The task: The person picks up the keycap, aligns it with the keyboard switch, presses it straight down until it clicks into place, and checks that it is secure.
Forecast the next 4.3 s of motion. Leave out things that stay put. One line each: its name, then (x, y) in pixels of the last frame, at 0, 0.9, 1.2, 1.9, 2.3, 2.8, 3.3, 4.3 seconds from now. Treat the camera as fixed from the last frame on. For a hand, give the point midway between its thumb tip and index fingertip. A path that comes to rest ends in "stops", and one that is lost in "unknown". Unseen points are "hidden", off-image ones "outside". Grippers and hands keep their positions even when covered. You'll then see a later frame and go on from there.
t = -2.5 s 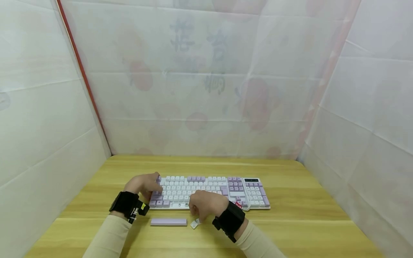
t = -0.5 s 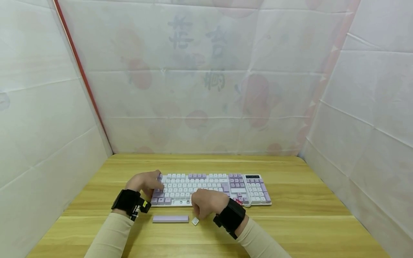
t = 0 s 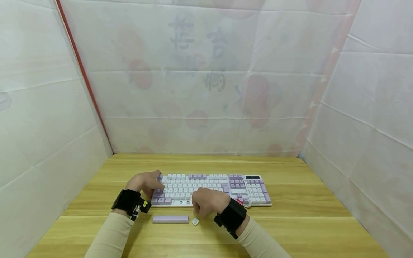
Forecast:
right hand: (204, 214) (204, 208) (204, 211) (201, 211) (203, 209) (201, 208) (201, 204) (199, 202)

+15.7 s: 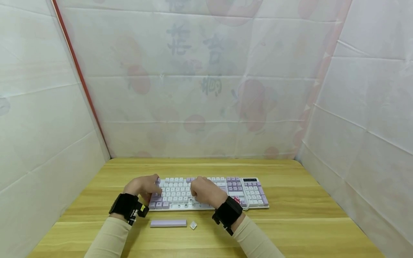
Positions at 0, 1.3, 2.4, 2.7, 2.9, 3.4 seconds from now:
right hand: (199, 194) (197, 202) (197, 202) (198, 197) (197, 195) (198, 200)

